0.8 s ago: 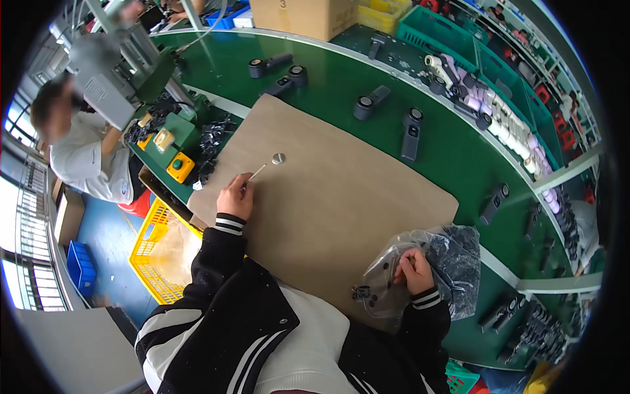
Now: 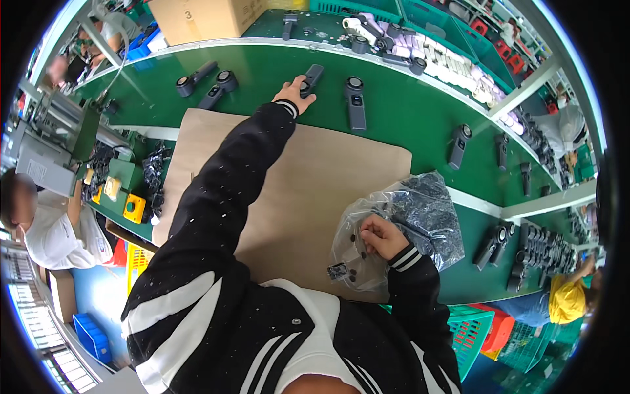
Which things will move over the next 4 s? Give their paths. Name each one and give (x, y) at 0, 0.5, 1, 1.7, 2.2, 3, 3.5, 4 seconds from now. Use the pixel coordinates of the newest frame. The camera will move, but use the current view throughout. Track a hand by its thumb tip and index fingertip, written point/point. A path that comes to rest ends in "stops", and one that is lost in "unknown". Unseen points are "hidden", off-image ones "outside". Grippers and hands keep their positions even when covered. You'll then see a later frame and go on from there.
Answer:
dark gray handheld fan: (310, 82) (294, 191) (285, 201) (285, 201) (285, 201) (285, 201) (285, 201) (278, 199)
small black plastic part: hidden hidden hidden hidden hidden (229, 157) (275, 189) (278, 189)
left hand: (315, 99)/(305, 79) (281, 173)/(298, 162) (170, 156)/(168, 141) (177, 143)/(170, 136) (181, 131)/(178, 127) (221, 167)/(222, 152) (271, 194)/(272, 177) (272, 199)/(266, 192)
right hand: (370, 237)/(365, 233) (383, 236)/(380, 230) (305, 218)/(304, 215) (292, 197)/(291, 196) (286, 197)/(286, 196) (292, 191)/(297, 181) (283, 200)/(285, 200) (285, 200)/(294, 197)

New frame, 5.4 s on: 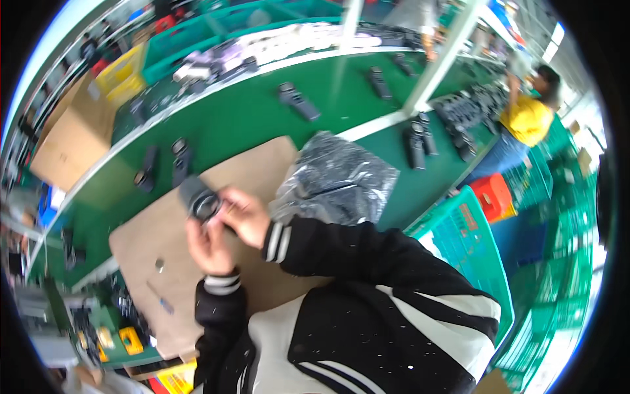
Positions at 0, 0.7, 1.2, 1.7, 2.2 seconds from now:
dark gray handheld fan: (200, 199) (211, 135) stops
dark gray handheld fan: (147, 168) (157, 160) (155, 179) (218, 264) (214, 265)
left hand: (215, 220)/(208, 207) (170, 169)/(152, 159) (159, 207)/(146, 193) (194, 263)/(188, 237) (123, 299)/(118, 295)
right hand: (219, 209)/(211, 202) (252, 146)/(253, 149) (300, 237)/(303, 230) (316, 229)/(321, 215) (293, 237)/(291, 228)

